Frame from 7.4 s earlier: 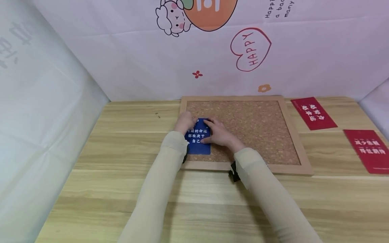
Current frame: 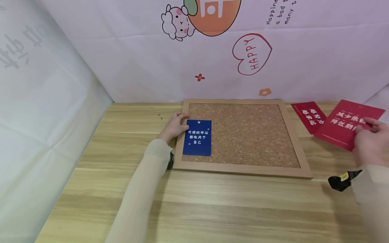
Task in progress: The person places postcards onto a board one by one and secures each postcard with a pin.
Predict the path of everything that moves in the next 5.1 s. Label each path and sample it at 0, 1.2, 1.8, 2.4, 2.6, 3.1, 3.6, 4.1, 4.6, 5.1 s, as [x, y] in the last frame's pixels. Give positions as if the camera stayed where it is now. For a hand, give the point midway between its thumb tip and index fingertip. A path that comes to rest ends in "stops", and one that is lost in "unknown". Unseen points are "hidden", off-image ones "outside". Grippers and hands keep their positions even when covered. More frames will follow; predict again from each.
red postcard with two horizontal lines of white text: [349, 125] [274, 127] [260, 131] [248, 134] [245, 134] [242, 135] [240, 136] stops
right hand: [365, 121] [287, 120] [271, 125] [258, 127] [254, 128] [251, 130] [249, 131] [248, 132] stops

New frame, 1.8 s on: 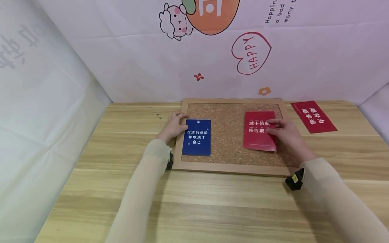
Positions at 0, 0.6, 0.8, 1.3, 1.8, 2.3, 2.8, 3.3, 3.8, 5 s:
red postcard with two horizontal lines of white text: [260, 131] [248, 133] [245, 134] [241, 135] [239, 135] [239, 136] [238, 137] [238, 137] [237, 137] [234, 138]
right hand: [271, 124] [258, 127] [254, 128] [251, 130] [249, 131] [248, 132] [247, 132] [245, 133] [244, 133] [242, 130]

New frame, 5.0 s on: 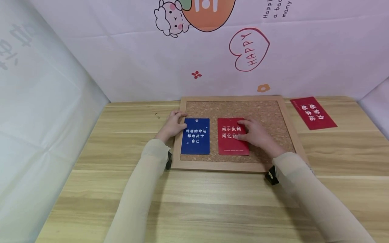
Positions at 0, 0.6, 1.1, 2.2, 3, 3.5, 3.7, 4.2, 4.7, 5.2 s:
left hand: [190, 119] [190, 119] [191, 119] [190, 119] [191, 119] [191, 119] [191, 119] [190, 117] [169, 112] [163, 116]

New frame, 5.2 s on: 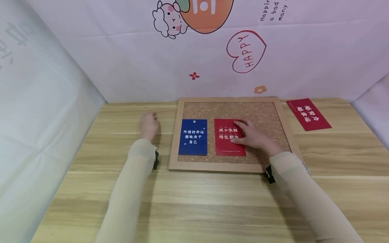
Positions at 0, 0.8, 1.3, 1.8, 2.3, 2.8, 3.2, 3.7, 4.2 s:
small metal pin: hidden [155, 118] [157, 119] [159, 119] [166, 111] [194, 106] [213, 108] [224, 115] [228, 119]
left hand: [160, 117] [160, 120] [164, 120] [164, 121] [171, 112] [199, 107] [216, 109] [227, 115] [232, 118]

